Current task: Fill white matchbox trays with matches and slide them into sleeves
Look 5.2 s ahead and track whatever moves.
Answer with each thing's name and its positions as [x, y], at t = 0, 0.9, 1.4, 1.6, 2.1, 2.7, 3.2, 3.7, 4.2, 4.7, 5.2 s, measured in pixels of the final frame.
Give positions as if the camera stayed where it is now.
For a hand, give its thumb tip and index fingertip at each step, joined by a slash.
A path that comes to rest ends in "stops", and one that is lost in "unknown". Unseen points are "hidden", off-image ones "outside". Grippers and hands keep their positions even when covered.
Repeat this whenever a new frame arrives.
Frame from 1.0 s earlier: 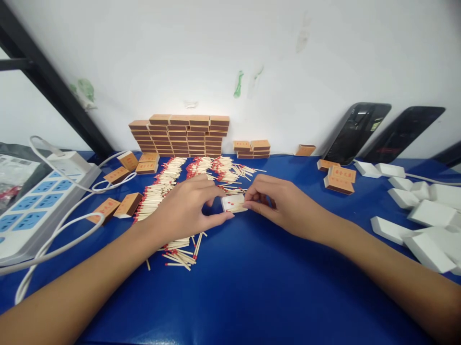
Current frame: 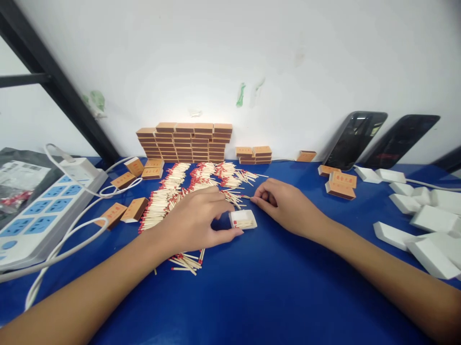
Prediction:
white matchbox tray: [243, 220] [248, 237] [241, 213] [244, 226] [252, 236] [242, 220] [241, 213] [246, 230] [249, 231] [248, 229] [240, 212]
red-tipped match: [246, 196] [239, 216] [244, 215] hidden hidden hidden hidden hidden hidden hidden hidden
red-tipped match: hidden hidden hidden hidden [235, 201] [249, 202] [242, 212] hidden hidden hidden hidden
red-tipped match: hidden hidden hidden hidden hidden hidden hidden [249, 204] [242, 211] [241, 211] [248, 207]
left hand: [240, 230]/[232, 217] [245, 247]/[233, 237] [240, 223]/[230, 214] [243, 235]/[232, 224] [248, 249]/[235, 237] [240, 229]/[231, 221] [239, 225]/[230, 214] [244, 239]/[233, 230] [246, 242]/[232, 232] [244, 239]/[232, 230] [239, 222]/[227, 213]
right hand: [254, 196]/[258, 202] [243, 214]/[246, 215] [251, 211]/[253, 215] [246, 208]/[250, 213] [238, 200]/[242, 204] [258, 199]/[262, 203] [250, 211]/[251, 216] [259, 201]/[263, 202] [247, 210]/[249, 211] [247, 209]/[248, 212] [256, 204]/[259, 208]

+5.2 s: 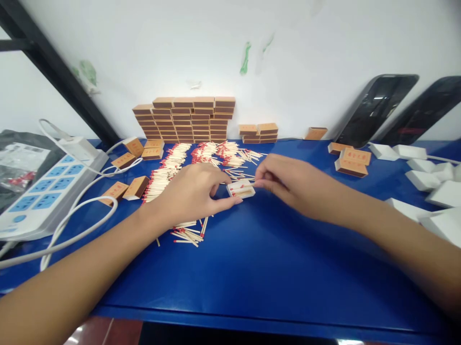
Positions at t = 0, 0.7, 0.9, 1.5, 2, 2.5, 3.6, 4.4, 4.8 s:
white matchbox tray: [241, 190] [240, 189] [234, 179] [242, 193] [241, 195] [241, 192] [242, 195] stops
red-tipped match: hidden hidden [251, 177] [247, 183] [249, 182] [241, 193] hidden hidden hidden
left hand: [240, 199]/[228, 192] [239, 197]/[228, 190] [233, 185]/[222, 183] [239, 202]/[230, 196] [238, 201]/[225, 197] [239, 201]/[227, 196] [241, 205]/[227, 200] [240, 206]/[223, 202] [237, 206]/[226, 199]
right hand: [258, 181]/[261, 186] [251, 183]/[251, 184] [251, 182]/[247, 176] [256, 180]/[260, 184] [260, 177]/[263, 182] [247, 191]/[250, 196] stops

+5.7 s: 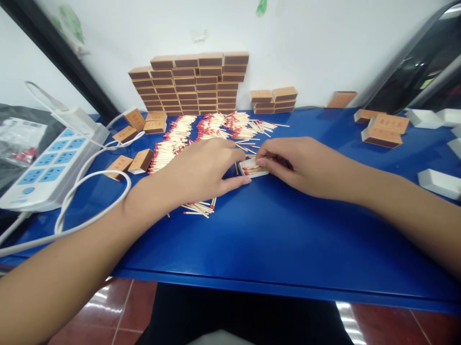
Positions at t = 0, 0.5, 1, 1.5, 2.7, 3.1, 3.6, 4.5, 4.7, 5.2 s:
left hand: [247, 180]/[237, 169] [254, 183]/[242, 178] [255, 181]/[240, 177] [249, 176]/[243, 173] [246, 177]/[237, 177] [246, 176]/[237, 176] stops
right hand: [259, 163]/[264, 171] [259, 163]/[264, 171] [257, 165]/[261, 171] [258, 163]/[261, 166] [256, 164]/[259, 164] [255, 165]/[254, 165] stops

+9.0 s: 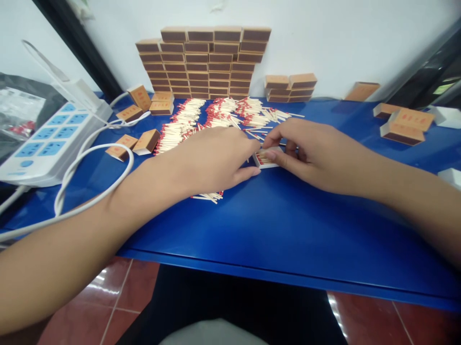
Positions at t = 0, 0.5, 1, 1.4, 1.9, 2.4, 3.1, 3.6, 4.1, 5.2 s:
right hand: [266, 156]/[265, 154] [266, 156]/[264, 153] [267, 156]/[262, 153] [267, 156]/[264, 154] [267, 156]/[263, 154] [267, 156]/[263, 152] [268, 154]/[267, 152] [270, 153]/[270, 154] [269, 158]/[269, 163] [275, 151]/[280, 159]

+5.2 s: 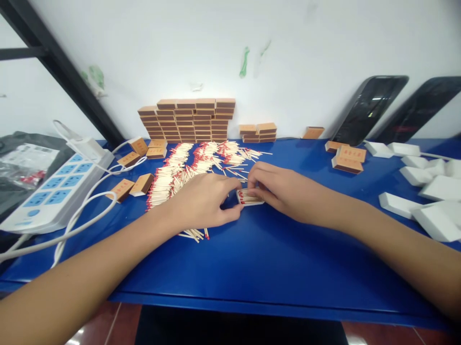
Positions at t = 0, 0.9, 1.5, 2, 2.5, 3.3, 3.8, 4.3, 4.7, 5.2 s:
white matchbox tray: [251, 197] [251, 200] [253, 207] [252, 203] [250, 201] [248, 202] [251, 203] [254, 204] [257, 199] [251, 195]
red-tipped match: hidden hidden hidden hidden hidden hidden hidden [246, 172] [243, 181] [258, 180]
left hand: [239, 206]/[236, 201] [238, 207]/[240, 199] [240, 213]/[242, 206] [247, 211]/[243, 200] [245, 209]/[241, 198] [244, 215]/[241, 195] [247, 214]/[245, 200] [245, 214]/[238, 203] [243, 207]/[241, 193] [240, 204]/[236, 192]
right hand: [250, 189]/[256, 195] [260, 166]/[263, 171] [342, 124]/[345, 130] [405, 143]/[410, 142] unknown

